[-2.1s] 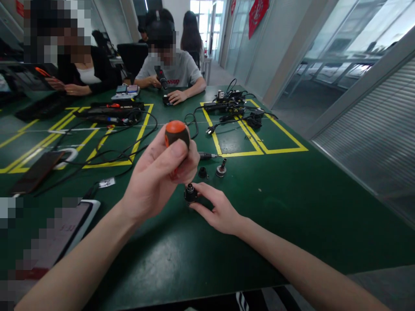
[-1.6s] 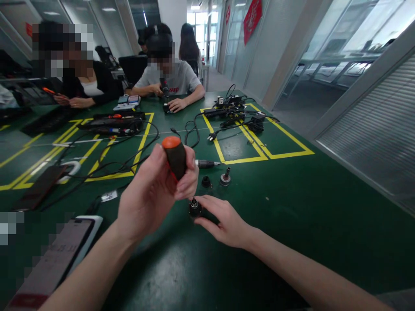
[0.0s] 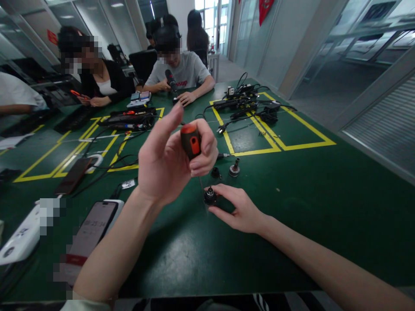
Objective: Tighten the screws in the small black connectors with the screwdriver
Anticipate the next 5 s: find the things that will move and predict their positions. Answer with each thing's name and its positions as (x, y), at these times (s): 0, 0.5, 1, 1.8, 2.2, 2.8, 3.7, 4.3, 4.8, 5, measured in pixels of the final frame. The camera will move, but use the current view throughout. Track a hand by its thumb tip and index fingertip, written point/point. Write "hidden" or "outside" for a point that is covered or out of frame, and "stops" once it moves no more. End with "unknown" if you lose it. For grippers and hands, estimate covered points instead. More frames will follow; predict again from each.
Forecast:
orange and black screwdriver: (194, 154) (200, 164) (197, 160) (196, 162) (195, 158) (195, 154) (198, 151) (201, 152) stops
small black connector with metal ring: (210, 196) (211, 195) (210, 195) (210, 195) (210, 193) (211, 188) (208, 191) (210, 187) stops
left hand: (205, 84)/(206, 153) (232, 115)/(207, 147) (206, 86)/(209, 155) (220, 97)/(206, 158) (193, 87)/(209, 153) (196, 92)/(212, 147) (196, 90)/(211, 145) (200, 90)/(219, 139) (215, 109)/(215, 136) (206, 93)/(220, 144)
right hand: (209, 208)/(204, 194) (209, 208)/(206, 193) (209, 209)/(205, 193) (209, 207)/(204, 192) (209, 205)/(202, 188) (209, 200)/(207, 184) (210, 202)/(199, 185) (211, 198)/(204, 181) stops

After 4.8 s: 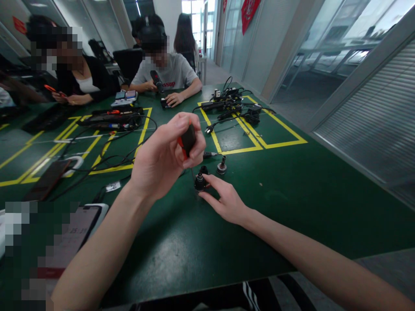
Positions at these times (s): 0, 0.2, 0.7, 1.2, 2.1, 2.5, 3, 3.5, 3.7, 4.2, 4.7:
left hand: (198, 106)/(200, 133) (190, 91)/(205, 139) (184, 89)/(205, 134) (208, 113)/(199, 131) (189, 99)/(215, 133) (203, 111)/(205, 129) (204, 112)/(198, 132) (192, 92)/(201, 134) (207, 112)/(194, 133) (176, 80)/(204, 141) (194, 97)/(200, 132)

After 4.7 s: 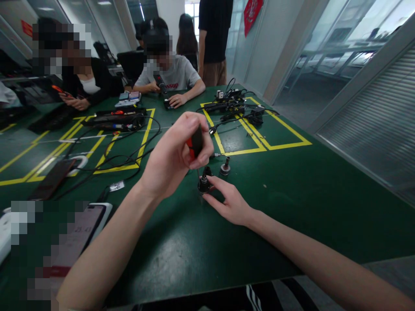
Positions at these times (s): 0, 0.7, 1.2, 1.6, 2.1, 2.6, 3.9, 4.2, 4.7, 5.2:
left hand: (204, 98)/(208, 132) (203, 97)/(212, 140) (209, 108)/(205, 140) (197, 96)/(214, 143) (195, 93)/(219, 131) (215, 112)/(209, 136) (208, 106)/(208, 136) (203, 105)/(207, 136) (183, 90)/(209, 143) (187, 89)/(212, 150)

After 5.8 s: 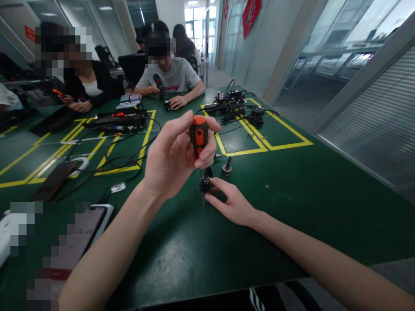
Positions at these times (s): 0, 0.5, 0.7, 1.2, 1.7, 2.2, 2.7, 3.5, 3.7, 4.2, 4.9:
left hand: (200, 92)/(220, 135) (212, 106)/(217, 133) (199, 91)/(222, 137) (207, 98)/(221, 136) (209, 99)/(216, 138) (208, 100)/(216, 139) (198, 90)/(219, 142) (203, 94)/(219, 142) (211, 107)/(212, 137) (207, 100)/(214, 142) (210, 98)/(216, 140)

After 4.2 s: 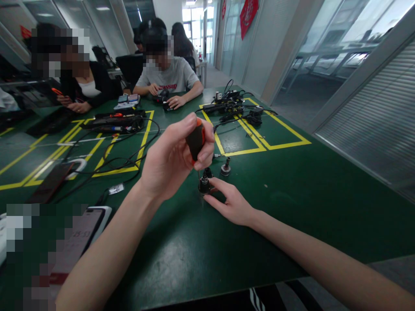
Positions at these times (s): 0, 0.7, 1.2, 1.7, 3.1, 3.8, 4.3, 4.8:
left hand: (203, 100)/(211, 142) (206, 98)/(214, 140) (192, 88)/(217, 137) (215, 115)/(204, 136) (199, 95)/(206, 143) (191, 90)/(208, 138) (193, 94)/(219, 122) (213, 108)/(206, 131)

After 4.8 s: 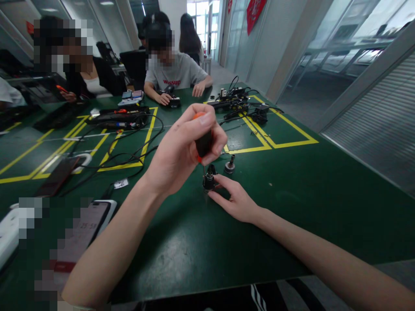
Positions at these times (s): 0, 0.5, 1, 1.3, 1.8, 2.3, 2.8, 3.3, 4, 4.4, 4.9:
orange and black screwdriver: (204, 147) (202, 147) (202, 145) (201, 145) (206, 148) (209, 146) (205, 145) (205, 146) (206, 147) (210, 148) (219, 155)
small black connector with metal ring: (209, 181) (209, 182) (208, 181) (208, 181) (208, 181) (208, 182) (210, 186) (209, 185) (208, 190) (208, 197) (207, 195)
left hand: (225, 100)/(215, 125) (210, 90)/(210, 129) (209, 82)/(216, 133) (216, 88)/(214, 129) (227, 96)/(217, 134) (224, 101)/(224, 142) (212, 98)/(217, 140) (214, 100)/(218, 140) (215, 104)/(219, 141) (217, 109)/(224, 144) (246, 98)/(233, 157)
right hand: (208, 192)/(202, 181) (208, 193)/(203, 182) (208, 193)/(202, 180) (208, 193)/(203, 180) (208, 193)/(203, 181) (208, 193)/(204, 181) (203, 199)/(207, 187) (209, 198)/(200, 179) (207, 204)/(198, 190) (200, 215)/(202, 200) (197, 214)/(202, 197)

